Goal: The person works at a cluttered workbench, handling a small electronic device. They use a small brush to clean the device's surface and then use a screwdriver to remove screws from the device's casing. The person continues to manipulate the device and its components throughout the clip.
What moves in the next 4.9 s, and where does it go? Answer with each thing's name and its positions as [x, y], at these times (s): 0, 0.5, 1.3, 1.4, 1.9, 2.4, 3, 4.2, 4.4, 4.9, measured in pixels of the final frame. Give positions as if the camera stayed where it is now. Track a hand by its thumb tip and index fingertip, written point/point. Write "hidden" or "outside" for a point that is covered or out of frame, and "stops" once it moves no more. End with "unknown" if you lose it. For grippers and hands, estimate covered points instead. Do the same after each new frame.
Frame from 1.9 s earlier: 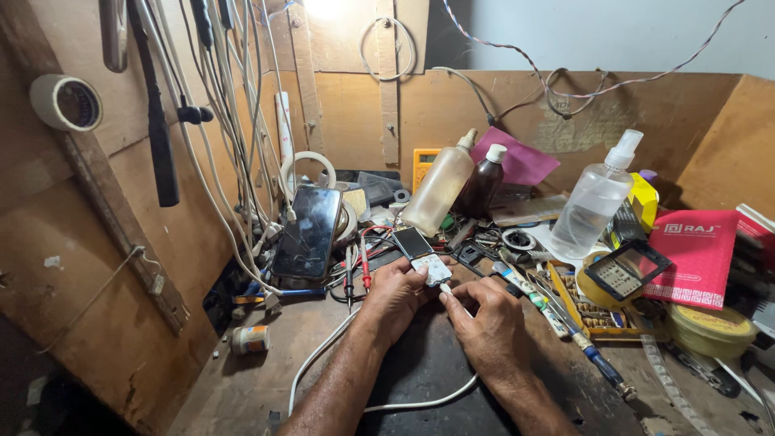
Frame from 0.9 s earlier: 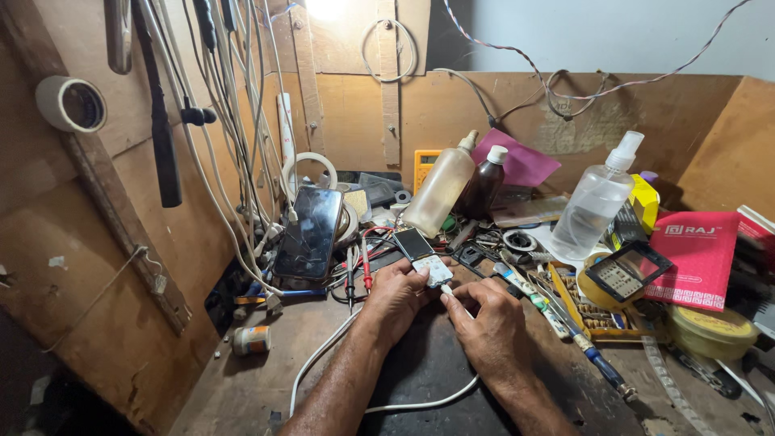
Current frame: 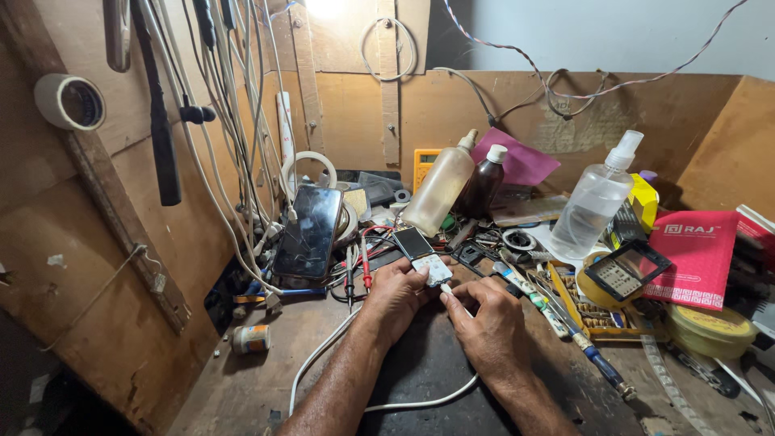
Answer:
phone circuit board with small screen: [423, 256] [423, 256] [427, 250] [426, 250] [427, 248] [420, 244] [420, 242] [429, 237] [406, 231] [397, 227]
left hand: [429, 268]/[442, 258] [429, 269]/[443, 258] [433, 257]/[438, 253] [433, 257]/[440, 256] [437, 259]/[438, 262] [453, 270]/[435, 263] [451, 269]/[420, 263] [460, 272]/[435, 260] [419, 247]/[410, 237] [431, 256]/[408, 238]
right hand: [444, 298]/[455, 296] [445, 298]/[456, 296] [457, 284]/[465, 286] [461, 280]/[465, 281] [466, 276]/[457, 289] [459, 278]/[457, 295] [456, 280]/[454, 290] [459, 281]/[458, 290] [468, 281]/[464, 291] [457, 283]/[458, 278]

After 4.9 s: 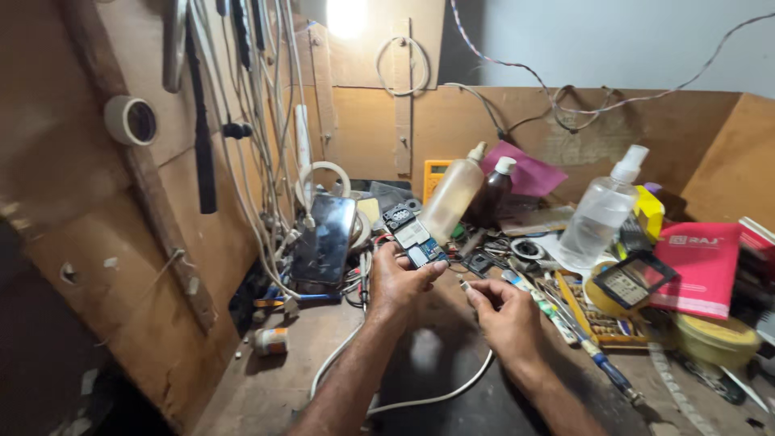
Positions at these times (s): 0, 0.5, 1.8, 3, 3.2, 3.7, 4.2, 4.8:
phone circuit board with small screen: [413, 235] [394, 248] [454, 287] [458, 286] stops
white charging cable: [412, 403] [333, 369] [342, 345] stops
left hand: [446, 263]/[423, 246] [423, 279]/[405, 256] [444, 277]/[440, 280] [457, 298]/[448, 295] [459, 299]/[449, 294] [453, 286]/[449, 294] [454, 298]/[449, 292] [456, 304]/[449, 292]
right hand: [470, 289]/[471, 285] [424, 238]/[426, 225] [457, 275]/[454, 281] [462, 271]/[458, 278] stops

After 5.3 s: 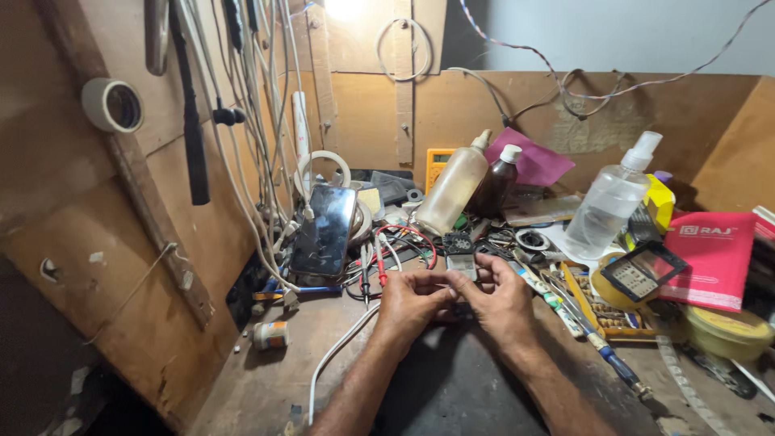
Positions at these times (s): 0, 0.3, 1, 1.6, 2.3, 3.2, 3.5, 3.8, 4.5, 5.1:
phone circuit board with small screen: [461, 269] [471, 266] [501, 268] [504, 272] [503, 274] [460, 272] [480, 271] [501, 273] [475, 278] [462, 281]
black phone front casing with keypad: [644, 270] [644, 270] [687, 260] [682, 234] [440, 271] [453, 296] [458, 288] [462, 288] [461, 294] [455, 291]
left hand: [453, 288]/[454, 280] [460, 288]/[469, 272] [657, 283]/[652, 267] [653, 265]/[637, 230] [411, 250]/[443, 244] [433, 262]/[429, 246] [429, 265]/[427, 247] [432, 268]/[429, 246] [434, 272]/[431, 253] [428, 263]/[433, 252]
right hand: [453, 273]/[475, 254] [459, 274]/[464, 263] [484, 280]/[508, 261] [486, 279]/[510, 258] [486, 280]/[518, 267] [449, 286]/[472, 268] [466, 281]/[488, 270] [505, 263]/[502, 275] [475, 289]/[481, 280] [456, 297]/[474, 272]

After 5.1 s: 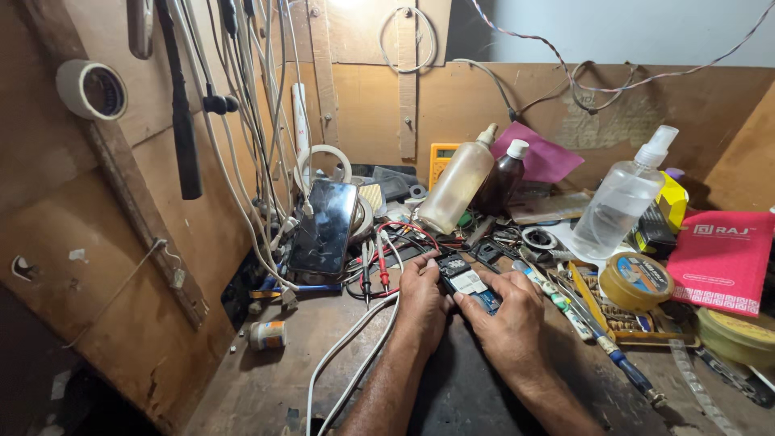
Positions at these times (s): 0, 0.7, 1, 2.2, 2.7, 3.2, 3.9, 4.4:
left hand: [433, 262]/[437, 251] [432, 264]/[437, 254] [431, 263]/[436, 253] [467, 275]/[437, 241] stops
right hand: [461, 298]/[480, 273] [458, 297]/[477, 273] [457, 294]/[478, 269] [497, 293]/[488, 306] [497, 295]/[492, 309] [493, 301]/[489, 304] [506, 290]/[493, 308] [497, 298]/[492, 308]

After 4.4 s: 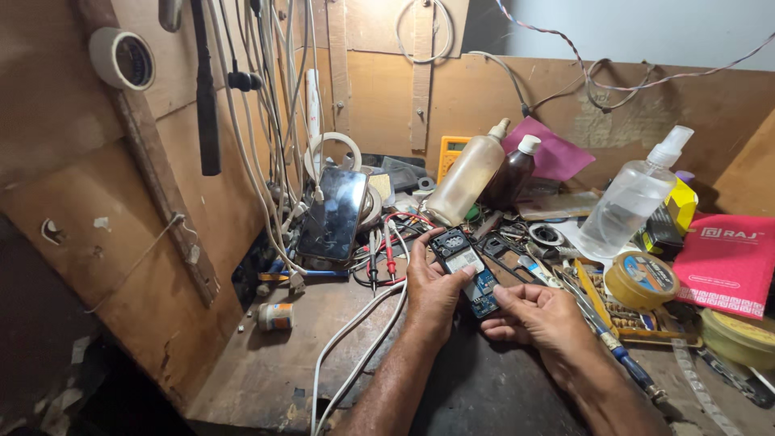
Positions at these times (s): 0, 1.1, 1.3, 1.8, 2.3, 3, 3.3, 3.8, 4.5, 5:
phone circuit board with small screen: [467, 271] [477, 288] [475, 283] [473, 284] [473, 286] [474, 278] [468, 279] [472, 275] [464, 270] [467, 269]
black phone front casing with keypad: [467, 276] [478, 295] [476, 289] [474, 289] [474, 291] [474, 282] [469, 286] [472, 281] [465, 277] [467, 274]
left hand: [471, 268]/[443, 229] [469, 258]/[464, 244] [461, 255]/[455, 242] [484, 262]/[462, 243] [473, 266]/[459, 244] [476, 273]/[472, 249] [475, 277]/[471, 246] [473, 273]/[469, 247] [474, 275]/[465, 243] [461, 266]/[460, 245]
right hand: [502, 290]/[496, 300] [483, 270]/[484, 279] [492, 277]/[485, 284] [490, 287]/[490, 289] [487, 285]/[486, 288] [498, 274]/[498, 272] [495, 294]/[473, 247] [503, 273]/[490, 240] [476, 275]/[467, 243] [510, 267]/[494, 275]

